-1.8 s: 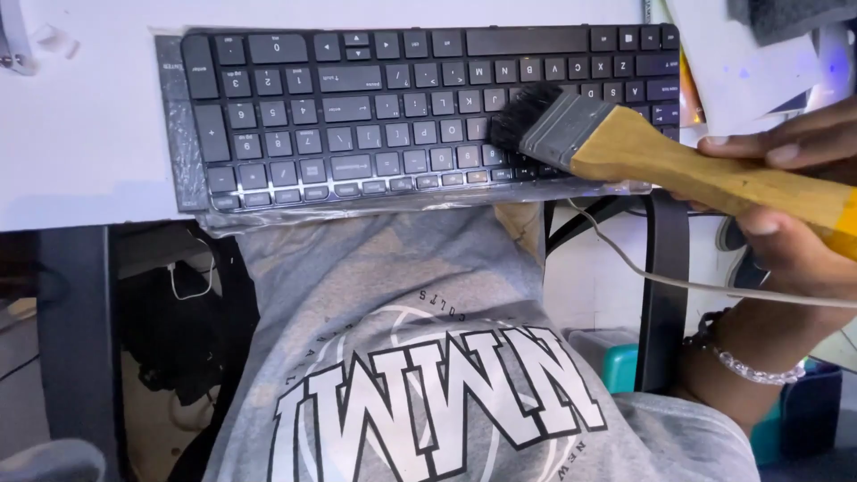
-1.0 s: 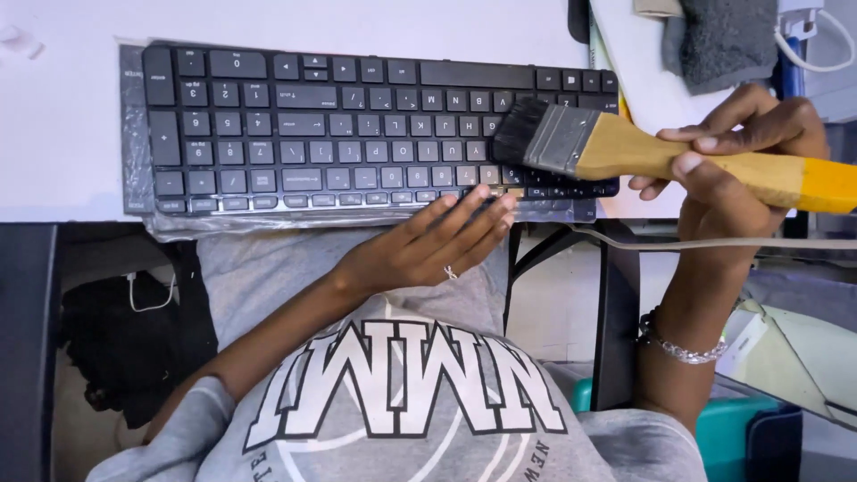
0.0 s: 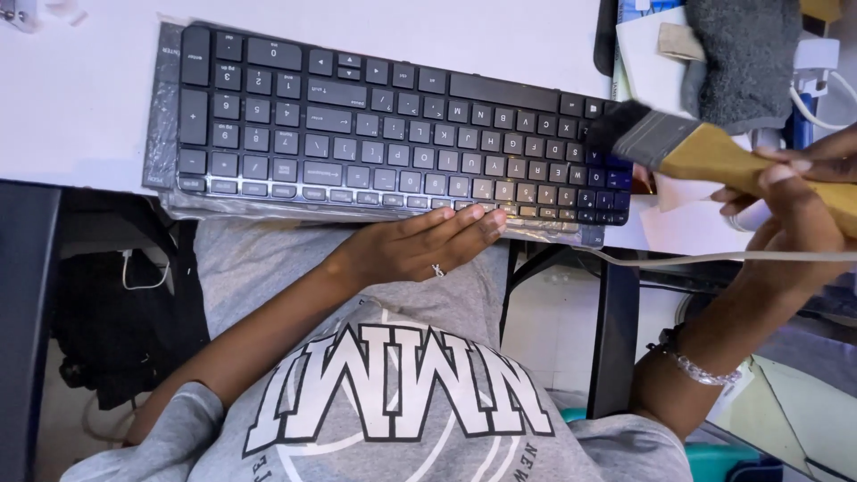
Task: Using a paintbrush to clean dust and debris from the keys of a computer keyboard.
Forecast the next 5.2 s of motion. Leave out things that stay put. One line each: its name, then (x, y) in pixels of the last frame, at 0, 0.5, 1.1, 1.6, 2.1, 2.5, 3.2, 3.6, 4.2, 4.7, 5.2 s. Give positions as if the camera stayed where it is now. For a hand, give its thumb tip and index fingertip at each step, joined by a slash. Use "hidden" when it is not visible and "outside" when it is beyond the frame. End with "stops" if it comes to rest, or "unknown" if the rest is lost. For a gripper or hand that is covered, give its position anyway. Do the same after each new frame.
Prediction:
yellow-handled paintbrush: (730, 163) (729, 168) (733, 155) (737, 219) (736, 161) (735, 243) (743, 139) (754, 129) (757, 127) (728, 169) (740, 139)
right hand: (763, 176)/(768, 175) (774, 166)/(775, 171) (769, 156)/(780, 157) (786, 212)/(793, 209) (780, 162)/(796, 167) (781, 223)/(794, 230) (791, 140)/(789, 143) (850, 159)/(841, 120) (848, 176)/(828, 107) outside/(835, 165) (854, 154)/(824, 157)

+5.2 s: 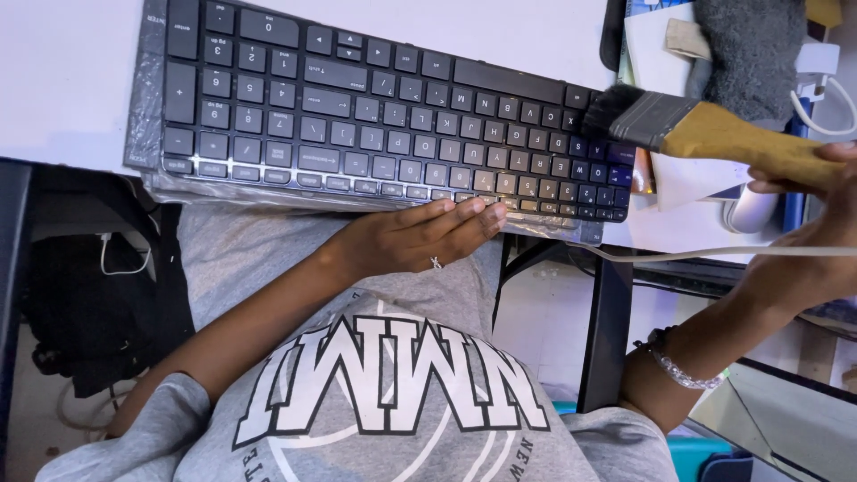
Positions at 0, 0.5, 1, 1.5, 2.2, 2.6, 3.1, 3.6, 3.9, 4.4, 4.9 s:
yellow-handled paintbrush: (743, 142) (748, 159) (744, 149) (728, 212) (723, 168) (714, 129) (709, 60) (692, 100) (656, 150) (664, 143) (662, 140)
right hand: (855, 161)/(825, 162) outside/(834, 181) outside/(829, 170) outside/(835, 204) outside/(797, 131) outside/(799, 101) (856, 65)/(834, 61) (719, 131)/outside (750, 150)/outside (752, 154)/(850, 130) (748, 154)/(814, 146)

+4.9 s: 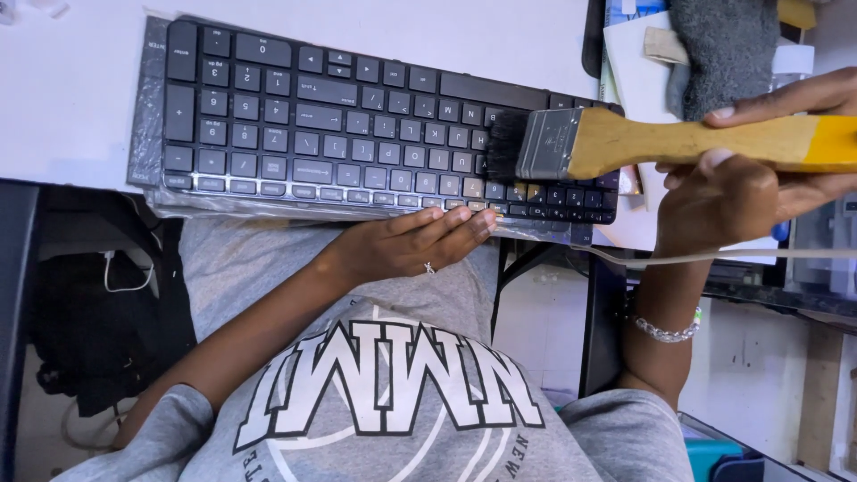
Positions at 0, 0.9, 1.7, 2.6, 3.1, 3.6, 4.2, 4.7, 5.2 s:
right hand: (726, 154)/(790, 144) (735, 158)/(716, 185) (731, 159)/(716, 188) (731, 163)/(708, 183) (735, 160)/(711, 188) (732, 161)/(714, 195) (725, 168)/(706, 191) stops

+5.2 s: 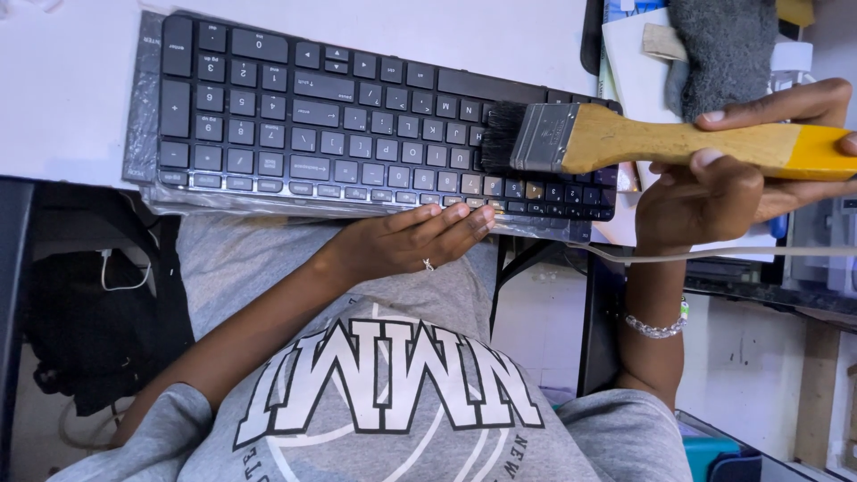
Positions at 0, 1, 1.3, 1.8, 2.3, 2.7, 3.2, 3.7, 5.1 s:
yellow-handled paintbrush: (639, 141) (638, 141) (639, 141) (638, 142) (638, 142) (639, 142) (638, 142) (638, 142) (634, 176)
right hand: (727, 165)/(707, 189) (726, 166)/(708, 191) (730, 167)/(708, 190) (724, 169)/(702, 188) (724, 169)/(702, 190) (721, 170)/(700, 185) (724, 171)/(698, 184) (721, 169)/(700, 184) (694, 182)/(703, 216)

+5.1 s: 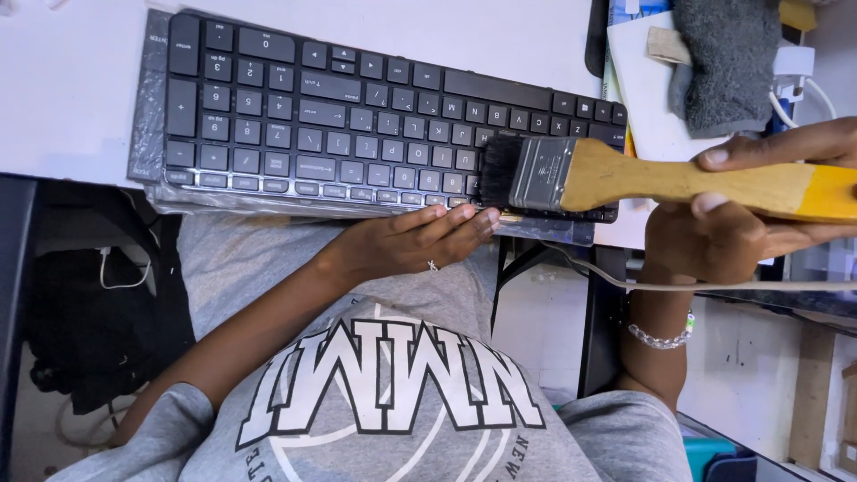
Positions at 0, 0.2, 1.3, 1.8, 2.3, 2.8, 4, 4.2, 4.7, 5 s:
yellow-handled paintbrush: (637, 179) (641, 132) (589, 172) (589, 173) (586, 174) (587, 175) (586, 176) (586, 176) (588, 173) (642, 131)
right hand: (697, 186)/(705, 219) (679, 165)/(743, 174) (643, 168)/(672, 142) (649, 164)/(692, 130) (641, 169)/(691, 137) (644, 155)/(655, 147) (644, 165)/(660, 150) (645, 176)/(662, 153) (645, 165)/(667, 142) (686, 142)/outside

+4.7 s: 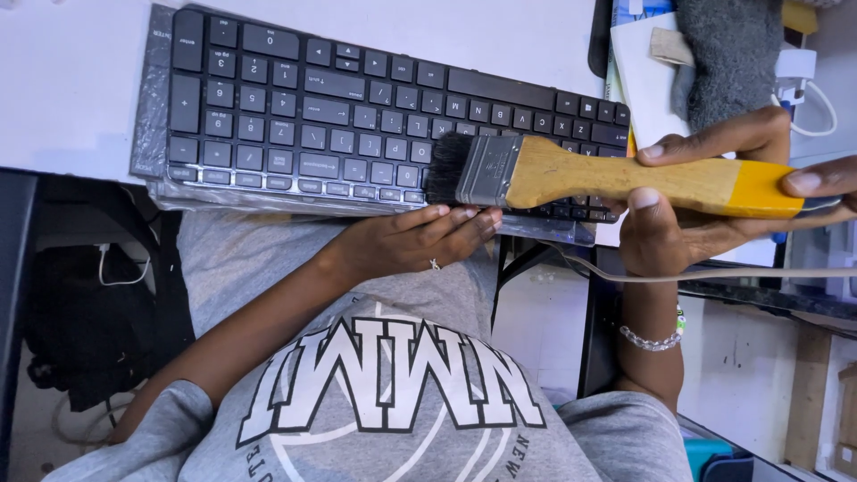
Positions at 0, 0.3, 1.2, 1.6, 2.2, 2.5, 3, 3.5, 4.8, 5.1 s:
yellow-handled paintbrush: (589, 175) (643, 133) (620, 154) (619, 155) (618, 157) stops
right hand: (646, 168)/(669, 145) (687, 144)/outside (674, 152)/(752, 143) (678, 152)/(768, 151) (680, 150)/(771, 154) (672, 160)/(740, 163) (666, 151)/(724, 131) (678, 159)/(808, 183) (654, 179)/(639, 178) (655, 180)/(639, 178)

